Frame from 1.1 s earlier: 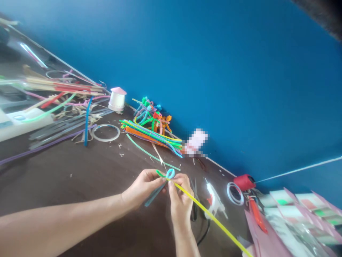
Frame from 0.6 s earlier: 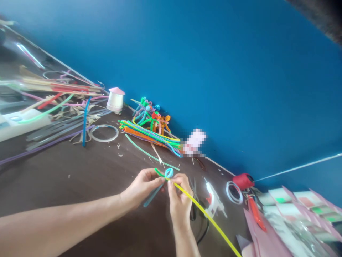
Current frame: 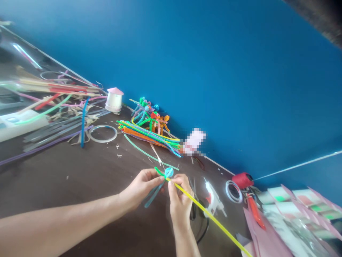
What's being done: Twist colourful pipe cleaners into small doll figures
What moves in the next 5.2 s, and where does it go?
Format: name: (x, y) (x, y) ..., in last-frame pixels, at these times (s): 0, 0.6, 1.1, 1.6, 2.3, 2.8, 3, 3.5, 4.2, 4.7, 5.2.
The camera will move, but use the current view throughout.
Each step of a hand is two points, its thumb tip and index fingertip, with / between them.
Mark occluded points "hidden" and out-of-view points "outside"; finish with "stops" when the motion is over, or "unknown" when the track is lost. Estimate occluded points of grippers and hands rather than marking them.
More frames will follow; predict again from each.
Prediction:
blue and green pipe cleaner doll: (164, 180) (164, 181) (164, 181) (163, 181) (162, 178) (161, 178) (162, 179) (164, 187) (161, 195) (161, 191) (159, 183)
yellow pipe cleaner: (207, 213) (209, 214) (214, 212) (216, 211) (218, 213) (211, 203) (204, 195) (202, 184) (183, 168) (197, 157) (196, 225)
left hand: (167, 177)/(167, 182) (167, 179)/(168, 183) (168, 180)/(167, 184) (167, 180)/(165, 184) (165, 178)/(165, 178) (163, 176)/(162, 175) (164, 178)/(163, 177) (165, 187)/(165, 185) (156, 196)/(156, 198) (157, 193)/(152, 196) (157, 184)/(153, 189)
right hand: (172, 182)/(170, 187) (173, 181)/(172, 186) (173, 181)/(172, 186) (171, 181)/(171, 187) (171, 180)/(169, 186) (169, 181)/(169, 187) (170, 182)/(172, 183) (171, 188)/(172, 187) (169, 183)/(167, 183) (168, 184)/(164, 183) (166, 186)/(161, 185)

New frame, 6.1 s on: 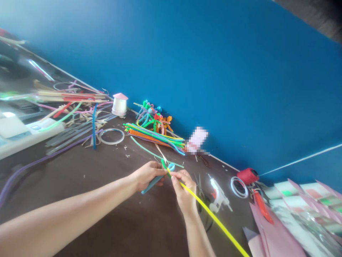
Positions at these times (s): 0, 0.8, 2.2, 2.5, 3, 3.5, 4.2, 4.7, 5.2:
blue and green pipe cleaner doll: (164, 171) (165, 171) (169, 187) (168, 184) (165, 179) (162, 175) (165, 175) (167, 179) (169, 179)
yellow pipe cleaner: (206, 208) (218, 207) (186, 147) (198, 154) (178, 216) (189, 213) (199, 188) (198, 185) (201, 187)
left hand: (171, 171)/(167, 173) (167, 169)/(166, 171) (166, 189)/(161, 192) (166, 186)/(159, 191) (166, 180)/(163, 183) (169, 173)/(164, 174) (167, 173)/(167, 173) (169, 177)/(169, 180) (171, 175)/(170, 180)
right hand: (174, 177)/(170, 174) (173, 176)/(171, 175) (174, 178)/(172, 177) (174, 179)/(171, 177) (173, 182)/(168, 179) (172, 181)/(167, 177) (177, 177)/(177, 176) (178, 178)/(175, 175) (179, 177)/(179, 176)

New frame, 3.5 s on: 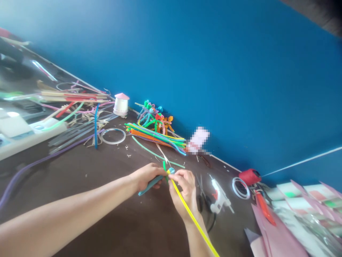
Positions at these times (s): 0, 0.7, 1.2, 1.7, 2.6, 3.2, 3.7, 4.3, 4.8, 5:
blue and green pipe cleaner doll: (163, 175) (166, 175) (169, 179) (171, 179) (170, 174) (168, 173) (168, 173) (170, 185) stops
yellow pipe cleaner: (190, 213) (200, 188) (199, 186) (202, 187) (206, 192) (201, 188) (190, 174) (189, 165) (182, 163) (185, 163)
left hand: (170, 173)/(166, 174) (169, 173)/(168, 173) (170, 177)/(170, 180) (172, 175)/(172, 180) (173, 174)/(171, 173) (172, 170)/(169, 170) (171, 171)/(167, 170) (175, 188)/(172, 189) (169, 188)/(164, 193) (170, 186)/(163, 192)
right hand: (173, 181)/(168, 177) (178, 177)/(178, 176) (179, 179)/(176, 175) (180, 177)/(181, 177) (182, 176)/(179, 175) (181, 174)/(180, 178) (184, 173)/(182, 174) (182, 176)/(180, 171) (176, 179)/(173, 175) (177, 179)/(173, 176)

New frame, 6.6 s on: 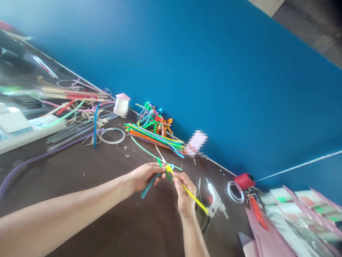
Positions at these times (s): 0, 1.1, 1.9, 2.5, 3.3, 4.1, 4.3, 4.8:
blue and green pipe cleaner doll: (162, 172) (165, 183) (163, 184) (163, 177) (163, 174) stops
yellow pipe cleaner: (187, 190) (181, 171) (173, 173) (175, 186) (180, 181) (179, 180) (177, 180) (175, 177)
left hand: (168, 169)/(167, 171) (171, 184)/(170, 186) (166, 187)/(164, 190) (171, 177)/(169, 178) (168, 171)/(170, 172) (169, 173)/(169, 173) (170, 172)/(167, 171) (166, 171)/(165, 173)

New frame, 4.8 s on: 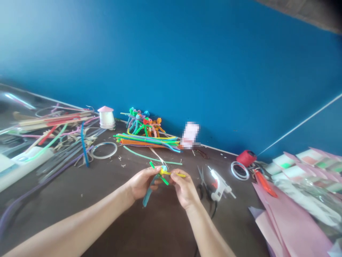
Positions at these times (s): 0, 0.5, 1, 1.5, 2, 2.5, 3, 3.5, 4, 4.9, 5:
blue and green pipe cleaner doll: (159, 173) (159, 180) (159, 181) (160, 177) (160, 175) (159, 176) (159, 181) (162, 179) (163, 176) (162, 172) (162, 172)
yellow pipe cleaner: (172, 173) (168, 178) (164, 179) (165, 175) (165, 172) (164, 174) (164, 178) (167, 175) (166, 174) (165, 170) (165, 170)
left hand: (162, 169)/(162, 172) (163, 175)/(162, 180) (164, 175)/(164, 179) (164, 173)/(166, 172) (164, 171)/(163, 169) (164, 170)/(162, 170) (164, 174)/(164, 175) (164, 166)/(165, 164) (161, 181)/(169, 168) (167, 174)/(166, 168) (168, 174)/(167, 169)
right hand: (172, 174)/(172, 175) (172, 178)/(174, 179) (170, 180)/(166, 174) (170, 180)/(167, 171) (172, 179)/(167, 174) (173, 177)/(167, 175) (168, 181)/(166, 179) (171, 177)/(173, 178) (169, 175)/(172, 177) (169, 175)/(168, 174) (170, 175)/(169, 175)

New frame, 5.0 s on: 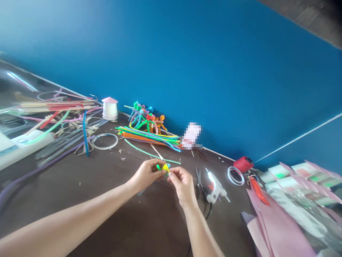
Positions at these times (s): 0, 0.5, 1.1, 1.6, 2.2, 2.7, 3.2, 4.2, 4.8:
blue and green pipe cleaner doll: (162, 169) (162, 172) (160, 178) (167, 173) (167, 175) (165, 174) (165, 177) (161, 172) (160, 175)
yellow pipe cleaner: (166, 168) (166, 169) (164, 175) (170, 170) (169, 172) (169, 171) (168, 174) (166, 170) (165, 172)
left hand: (168, 171)/(167, 167) (166, 170)/(167, 169) (163, 176)/(164, 179) (166, 174)/(169, 156) (163, 176)/(175, 169) (161, 174)/(173, 168) (162, 176)/(173, 173) (169, 172)/(169, 171) (165, 172)/(167, 174)
right hand: (170, 173)/(169, 172) (170, 173)/(170, 175) (166, 179)/(167, 173) (172, 173)/(174, 172) (170, 174)/(173, 173) (168, 174)/(173, 173) (166, 176)/(172, 175) (170, 174)/(170, 175) (170, 177)/(169, 177)

